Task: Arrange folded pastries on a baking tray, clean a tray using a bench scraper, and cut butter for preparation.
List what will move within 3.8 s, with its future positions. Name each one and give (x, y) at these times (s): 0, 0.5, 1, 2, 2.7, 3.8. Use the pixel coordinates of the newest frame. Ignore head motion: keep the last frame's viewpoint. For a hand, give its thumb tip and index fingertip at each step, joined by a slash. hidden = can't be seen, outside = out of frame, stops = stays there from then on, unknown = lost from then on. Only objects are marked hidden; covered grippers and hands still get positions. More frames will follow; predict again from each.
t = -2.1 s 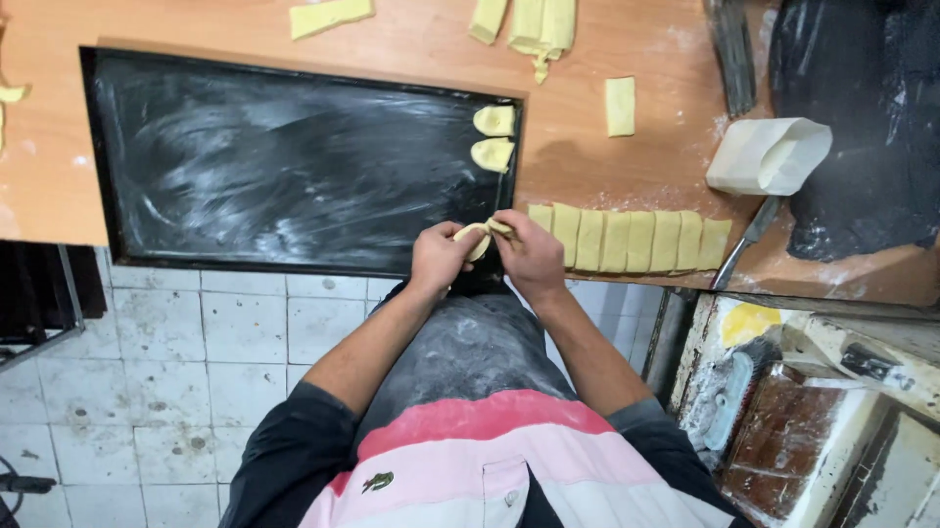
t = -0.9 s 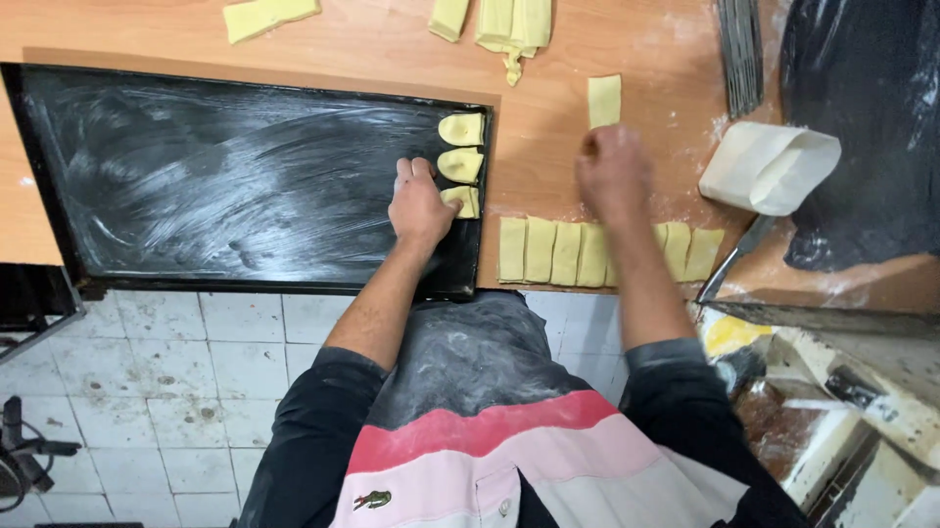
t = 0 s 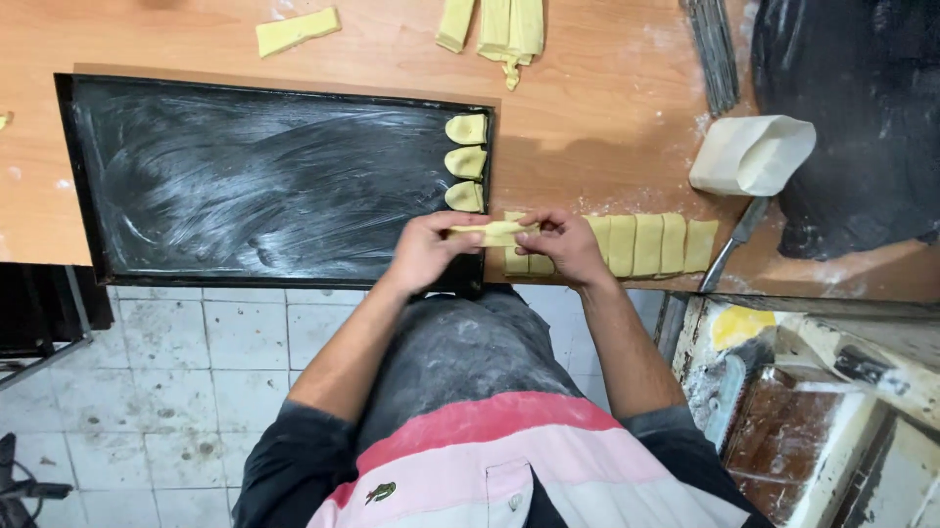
yellow dough piece: (493, 232) (472, 273) (432, 277) (462, 231) stops
yellow dough piece: (515, 257) (515, 257) (515, 257) (515, 257) (510, 242) (574, 238)
left hand: (477, 236)/(482, 217) (441, 297)/(447, 278) (411, 274)/(435, 282) (461, 233)/(436, 211) (420, 267)/(412, 247) (564, 268)/(557, 218)
right hand: (524, 234)/(523, 219) (471, 286)/(480, 266) (414, 309)/(419, 281) (508, 265)/(521, 254) (517, 260)/(518, 257) (601, 206)/(577, 206)

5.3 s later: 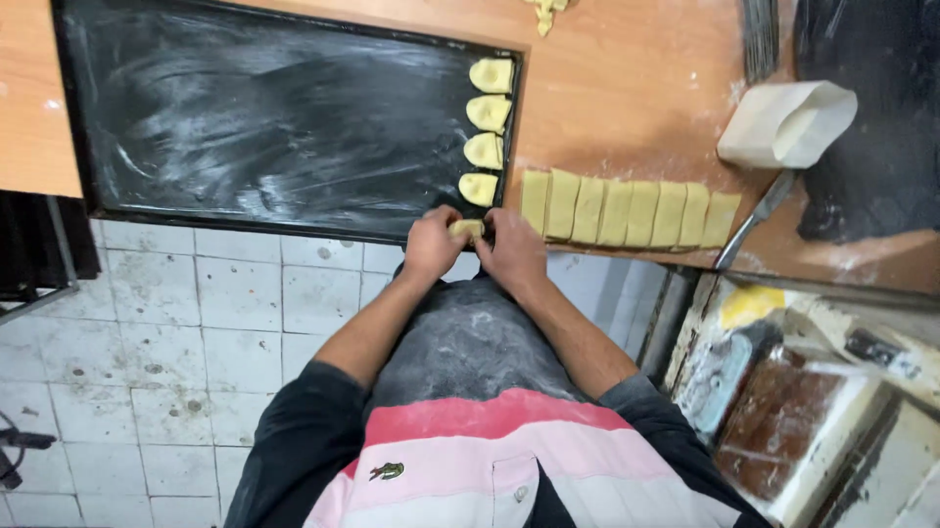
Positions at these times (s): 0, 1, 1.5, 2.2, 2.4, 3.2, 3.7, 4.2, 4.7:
yellow dough piece: (535, 199) (535, 199) (535, 199) (535, 199) (535, 199) (535, 199) (528, 199) (563, 208) (565, 176)
left hand: (466, 232)/(456, 219) (468, 227)/(448, 204) (480, 188)/(461, 172) (469, 186)/(458, 165) (462, 159)/(452, 142) (481, 149)/(461, 128) (483, 104)/(461, 86) (534, 172)/(521, 139) (549, 198)/(557, 172)
right hand: (475, 238)/(487, 222) (492, 252)/(489, 233) (492, 239)/(489, 221) (473, 222)/(472, 196) (471, 222)/(472, 195) (535, 193)/(542, 165) (530, 190)/(536, 176) (585, 194)/(573, 180) (565, 178)/(577, 156)

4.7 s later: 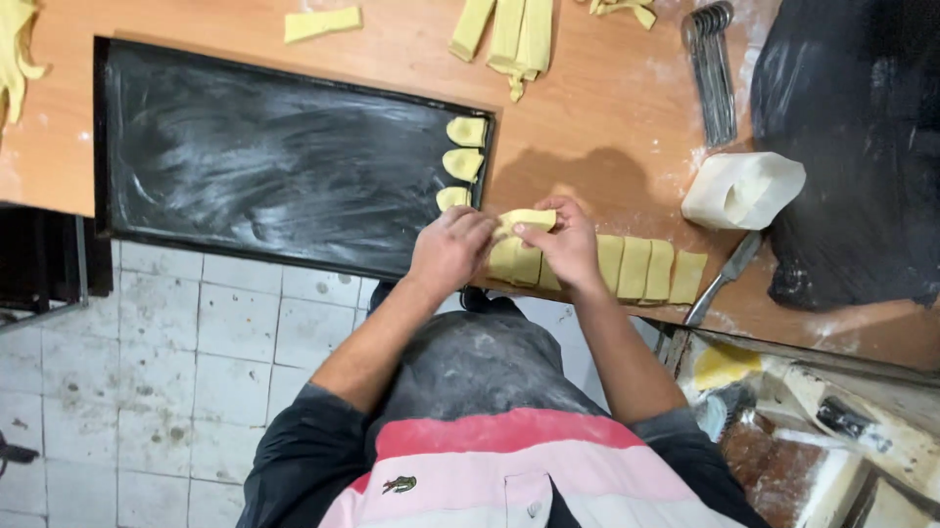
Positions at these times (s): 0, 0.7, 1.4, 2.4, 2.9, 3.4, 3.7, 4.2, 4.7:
yellow dough piece: (521, 221) (417, 134) (425, 101) (419, 110) stops
yellow dough piece: (502, 260) (502, 260) (502, 260) (502, 242) (459, 223) (410, 207) (395, 207) (419, 147) (421, 149)
left hand: (500, 240)/(506, 217) (402, 122)/(405, 106) (423, 96)/(411, 80) (340, 322)/(352, 320) (433, 244)/(443, 208) (399, 198)/(406, 203) (371, 197)/(399, 203) (415, 133)/(407, 122) (418, 144)/(406, 144)
right hand: (521, 223)/(534, 205) (413, 132)/(418, 118) (529, 199)/(542, 182) (524, 223)/(522, 218) (468, 220)/(471, 200) (401, 211)/(412, 192) (363, 215)/(372, 180) (433, 149)/(450, 128) (527, 224)/(538, 206)

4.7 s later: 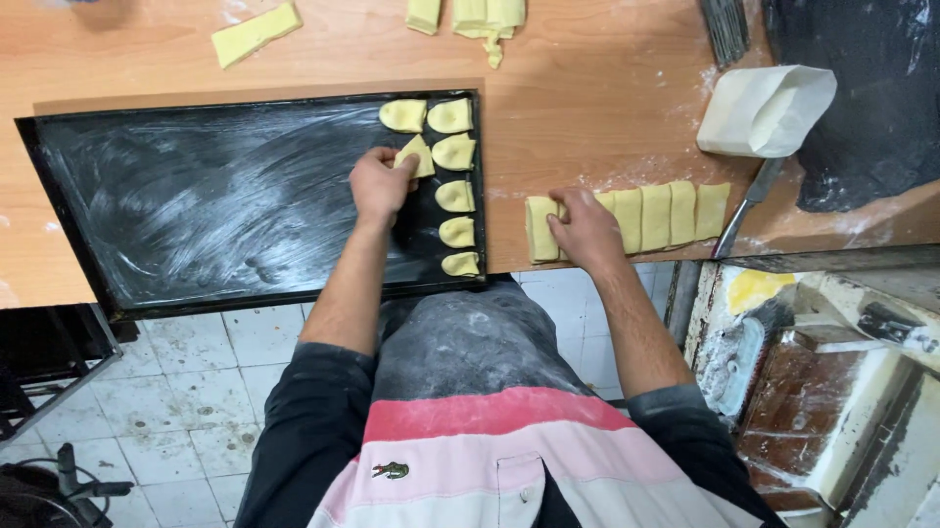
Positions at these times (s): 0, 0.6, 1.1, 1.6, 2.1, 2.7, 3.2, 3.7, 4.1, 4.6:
yellow dough piece: (540, 227) (540, 227) (547, 239) (490, 268) (402, 261) (418, 203) stops
yellow dough piece: hidden hidden hidden (538, 234) (538, 234) (538, 234) (538, 234) (549, 240) (562, 211) (559, 233)
left hand: (414, 157)/(400, 158) (404, 152)/(386, 152) (395, 155)/(370, 143) (450, 291)/(461, 272) (393, 256)/(413, 258) (411, 201)/(404, 184) (401, 192)/(380, 180) (529, 286)/(527, 274) (530, 285)/(525, 272) (546, 272)/(566, 253)
right hand: (549, 217)/(555, 194) (540, 224)/(552, 203) (559, 269)/(563, 257) (492, 272)/(496, 249) (379, 298)/(378, 267) (457, 225)/(470, 202) (545, 260)/(554, 247) (562, 243)/(567, 241) (578, 207)/(579, 199) (579, 234)/(566, 221)

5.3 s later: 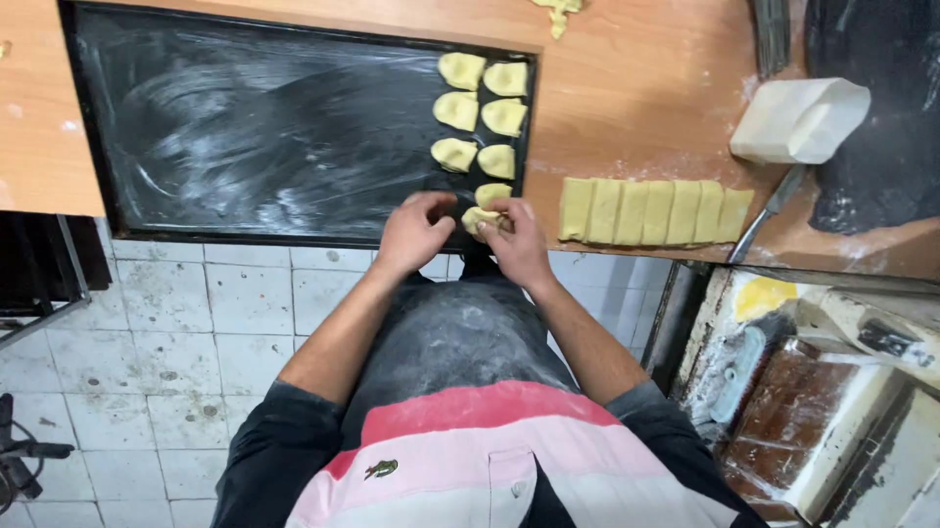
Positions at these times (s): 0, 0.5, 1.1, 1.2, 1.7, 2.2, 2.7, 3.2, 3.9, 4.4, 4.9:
yellow dough piece: (482, 221) (450, 191) stops
yellow dough piece: (574, 208) (574, 208) (571, 205) (593, 187) (598, 218) (514, 222) (443, 229) (456, 231) (445, 225) stops
yellow dough piece: hidden hidden hidden (577, 209) (577, 209) (577, 209) (577, 209) (571, 207) (608, 168) (555, 183) (446, 128)
left hand: (448, 217)/(450, 197) (443, 193)/(435, 177) (484, 193)/(474, 173) (541, 226)/(528, 193) (586, 238)/(602, 209) (503, 218)/(518, 217) (438, 235)/(435, 219) (450, 231)/(448, 218) (445, 218)/(410, 201) (532, 212)/(561, 183) (448, 118)/(448, 129)
right hand: (480, 229)/(486, 209) (516, 219)/(525, 211) (601, 194)/(597, 191) (621, 183)/(608, 179) (608, 222)/(603, 203) (524, 268)/(532, 238) (447, 237)/(459, 223) (565, 242)/(576, 227) (647, 155)/(620, 155) (566, 191)/(562, 165) (461, 131)/(451, 110)

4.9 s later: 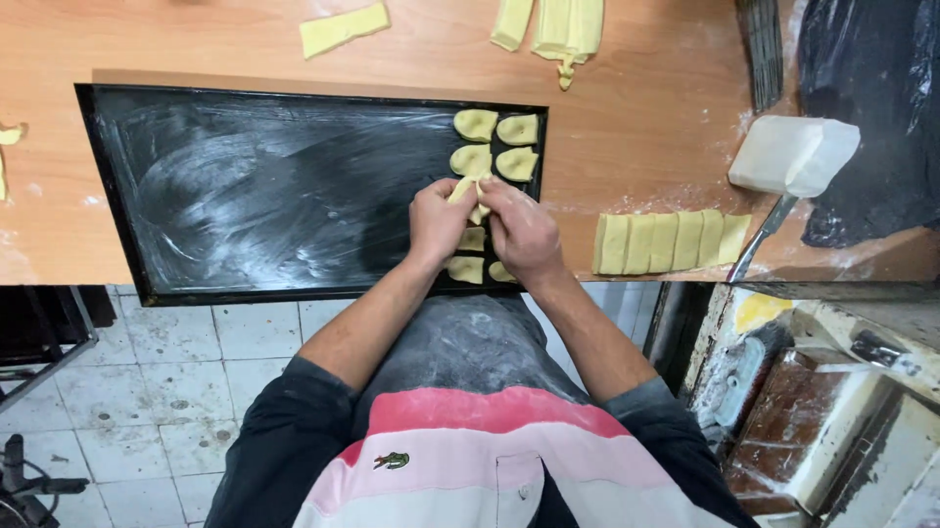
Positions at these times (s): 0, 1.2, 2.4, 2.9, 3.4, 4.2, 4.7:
yellow dough piece: (472, 194) (427, 118) stops
yellow dough piece: (613, 243) (613, 243) (639, 283) (590, 257) (455, 219) (429, 164) (451, 176)
left hand: (475, 186)/(473, 192) (434, 118)/(406, 105) (584, 307)/(578, 277) (565, 280)/(572, 263) (437, 217)/(448, 209) (433, 166)/(402, 141) (457, 205)/(447, 187)
right hand: (492, 206)/(484, 191) (623, 240)/(631, 227) (647, 274)/(648, 260) (583, 262)/(592, 242) (446, 240)/(452, 214) (594, 247)/(605, 239) (621, 271)/(626, 262)

